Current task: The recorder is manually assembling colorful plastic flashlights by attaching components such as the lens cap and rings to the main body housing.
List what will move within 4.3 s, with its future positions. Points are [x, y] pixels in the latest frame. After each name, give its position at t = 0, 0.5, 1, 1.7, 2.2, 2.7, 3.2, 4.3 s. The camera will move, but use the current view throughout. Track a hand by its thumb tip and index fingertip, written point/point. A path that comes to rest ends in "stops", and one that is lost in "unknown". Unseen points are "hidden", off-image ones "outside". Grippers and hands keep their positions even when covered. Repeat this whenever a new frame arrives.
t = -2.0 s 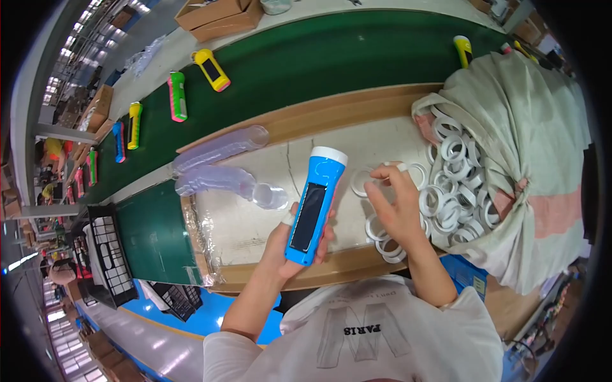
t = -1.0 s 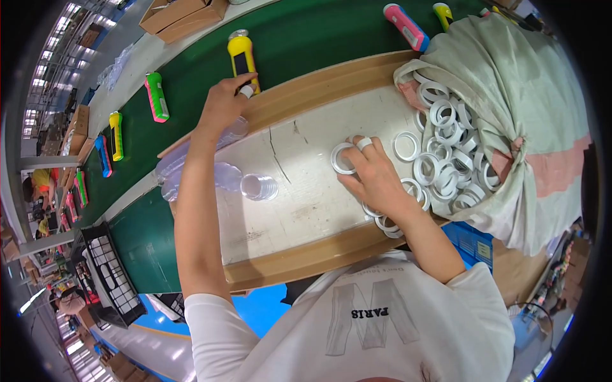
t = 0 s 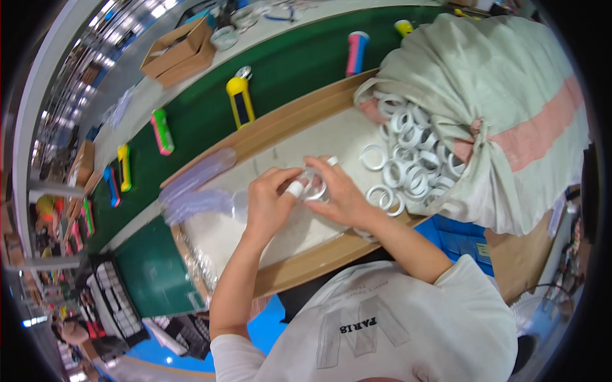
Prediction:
yellow and pink flashlight: [240, 101] [249, 92] [275, 173] [289, 233] [213, 237] [195, 265] [212, 260] [306, 209]
white plastic ring: [312, 184] [305, 184] [331, 155] [337, 185] [294, 183] [299, 183] [294, 187] [312, 152]
clear plastic lens: [308, 184] [306, 182] [333, 154] [340, 187] [294, 184] hidden hidden hidden
clear plastic lens: hidden hidden hidden hidden [240, 213] [233, 213] [281, 197] hidden
left hand: [298, 183]/[298, 172] [253, 121]/[254, 105] [229, 199]/[244, 159] [258, 266]/[263, 234] [218, 265]/[196, 240] [209, 292]/[187, 271] [224, 282]/[202, 264] [272, 216]/[269, 189]
right hand: [310, 205]/[307, 159] [304, 204]/[302, 166] [325, 175]/[343, 130] [342, 213]/[335, 164] [300, 197]/[295, 174] [250, 213]/[248, 201] [298, 201]/[299, 183] [313, 173]/[313, 163]

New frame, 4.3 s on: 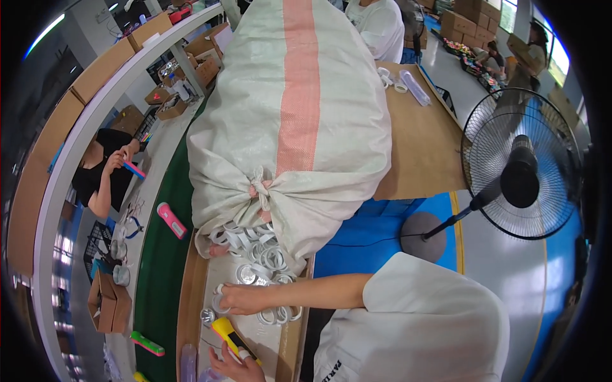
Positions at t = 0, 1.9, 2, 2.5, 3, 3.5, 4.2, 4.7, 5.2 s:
yellow and pink flashlight: [235, 342] [227, 350] [227, 350] [227, 350] [217, 350] [235, 346] [223, 350] [228, 343] [254, 339]
white plastic ring: [222, 301] [236, 309] [236, 309] [233, 309] [235, 285] [236, 303] [240, 308] [233, 306] [252, 282]
left hand: [240, 356]/[220, 345] [203, 331]/[193, 328] [209, 330]/[195, 328] [247, 316]/[213, 312] [251, 362]/[219, 352] [262, 371]/[243, 348] [221, 366]/[232, 349] [260, 365]/[236, 349] [272, 351]/[248, 333]
right hand: [234, 312]/[228, 307] [226, 310]/[218, 303] [226, 310]/[218, 303] [223, 307]/[219, 310] [227, 272]/[220, 280] [227, 288]/[222, 298] [230, 294]/[222, 305] [237, 305]/[220, 308] [253, 297]/[241, 299]

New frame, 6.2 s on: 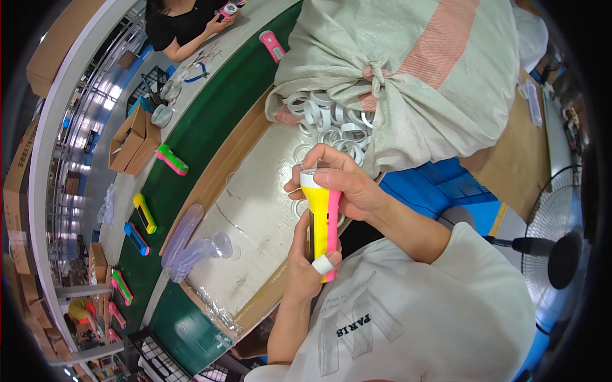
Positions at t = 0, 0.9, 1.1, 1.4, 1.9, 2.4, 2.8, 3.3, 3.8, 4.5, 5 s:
yellow and pink flashlight: [322, 224] [294, 177] [284, 183] [278, 175] [302, 212] [333, 211] [318, 210] [218, 114] [229, 89] stops
white plastic ring: [318, 179] [283, 150] [276, 145] [276, 140] [281, 163] [312, 163] [310, 156] [210, 85] [214, 80] stops
left hand: [337, 253]/[316, 212] [306, 200]/[287, 166] [297, 202]/[275, 168] [292, 197]/[271, 172] [329, 226]/[311, 206] [364, 241]/[346, 217] [318, 238]/[337, 211] [223, 138]/[218, 133] [310, 314]/[313, 308] [304, 281]/[301, 268] [294, 304]/[290, 289]
right hand: [319, 174]/[305, 167] [289, 141]/[298, 136] [272, 149]/[281, 139] [268, 138]/[276, 135] [291, 162]/[278, 156] [327, 155]/[306, 150] [319, 138]/[298, 148] [306, 166]/[315, 152] [304, 167]/[313, 149] [285, 178]/[287, 161] [268, 187]/[279, 171]

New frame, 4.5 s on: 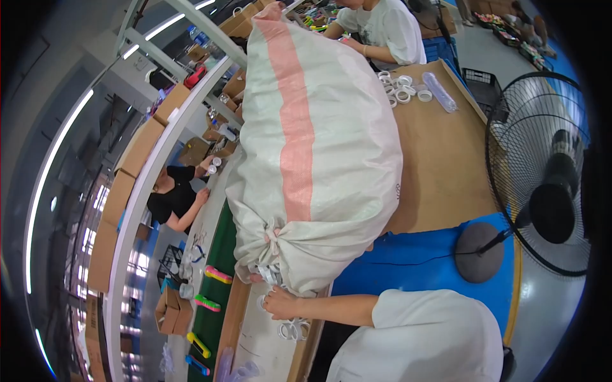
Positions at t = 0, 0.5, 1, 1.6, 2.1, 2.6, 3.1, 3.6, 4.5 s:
green and pink flashlight: [208, 304] [208, 304] [208, 304] [208, 304] [208, 304] [208, 304] [205, 295] [209, 341] [233, 361]
white plastic ring: [266, 302] [258, 311] [244, 319] [250, 326] [251, 324] [241, 319] [241, 316] [232, 316] [242, 324]
left hand: [307, 380]/[304, 372] outside [228, 363]/[223, 353] [253, 338]/[248, 325] [243, 336]/[240, 331] [222, 309]/[217, 300] [214, 310]/[208, 300] [215, 365]/[203, 344] [215, 374]/[229, 365]
right hand: [275, 316]/[271, 305] [260, 328]/[266, 315] [251, 327]/[254, 318] [255, 334]/[248, 322] [257, 333]/[244, 316] [250, 329]/[234, 312] [245, 327]/[236, 308] [242, 327]/[221, 303] [254, 334]/[235, 318]

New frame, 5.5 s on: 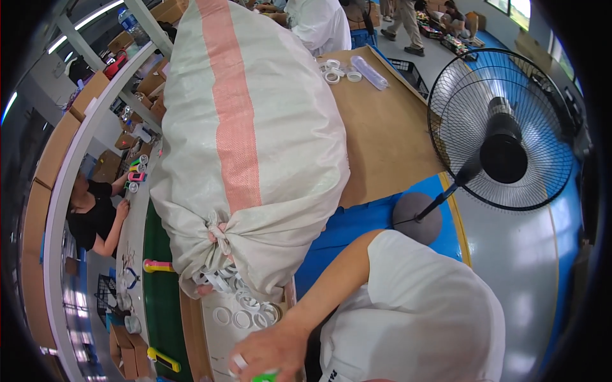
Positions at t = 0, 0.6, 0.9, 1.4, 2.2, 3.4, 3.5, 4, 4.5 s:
green and pink flashlight: [264, 377] [238, 344] [239, 348] [241, 360] outside [159, 322] stops
white plastic ring: hidden hidden [239, 315] [236, 329] [244, 346] [148, 310] stops
white plastic ring: [222, 316] [222, 316] [222, 316] [222, 316] [222, 316] [244, 323] [234, 330] [217, 319] [216, 323]
white plastic ring: hidden hidden hidden hidden hidden hidden hidden [245, 335] [233, 356]
left hand: outside/[244, 376] [251, 362]/[228, 353] [262, 360]/[235, 353] [287, 354]/[265, 352] [303, 371]/[285, 356] [197, 357]/[186, 345] [238, 372]/[232, 355] [256, 349]/[248, 339] [214, 379]/[205, 371]
right hand: outside/[255, 381] [214, 316]/[223, 328] [214, 316]/[227, 331] [218, 338]/[212, 337] [233, 357]/[235, 353] [237, 321]/[230, 317] [225, 326]/[222, 321] [206, 314]/[207, 314] [201, 313]/[209, 321]

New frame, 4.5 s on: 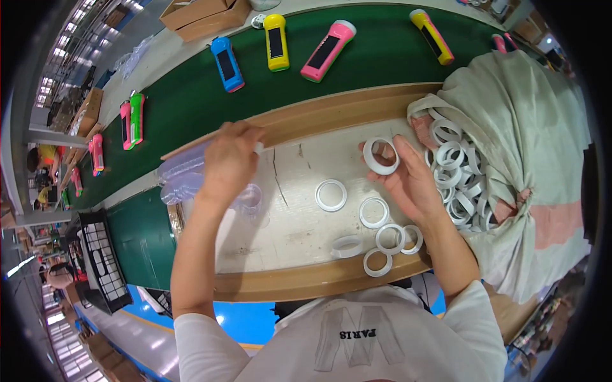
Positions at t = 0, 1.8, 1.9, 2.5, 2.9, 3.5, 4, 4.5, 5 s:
yellow and green flashlight: [276, 43] [300, 202] [310, 215] [327, 227] [316, 230] [333, 232] [335, 226] [346, 241] [350, 312]
white plastic ring: [381, 156] [368, 156] [361, 154] [374, 158] [372, 187] hidden hidden [378, 202] [366, 260]
left hand: [250, 152]/[260, 134] [255, 287]/[262, 253] [269, 286]/[298, 266] [288, 282]/[317, 243] [299, 269]/[296, 229] [302, 257]/[319, 231] [303, 258]/[328, 231] [327, 268]/[323, 228] [349, 337]/[364, 306]
right hand: [402, 135]/[390, 150] [389, 131]/[351, 141] [387, 131]/[352, 134] [386, 144]/[361, 129] [391, 201]/[355, 160] [388, 187]/[360, 176] [383, 176]/[358, 176] [381, 196]/[350, 177] [383, 278]/[372, 255]

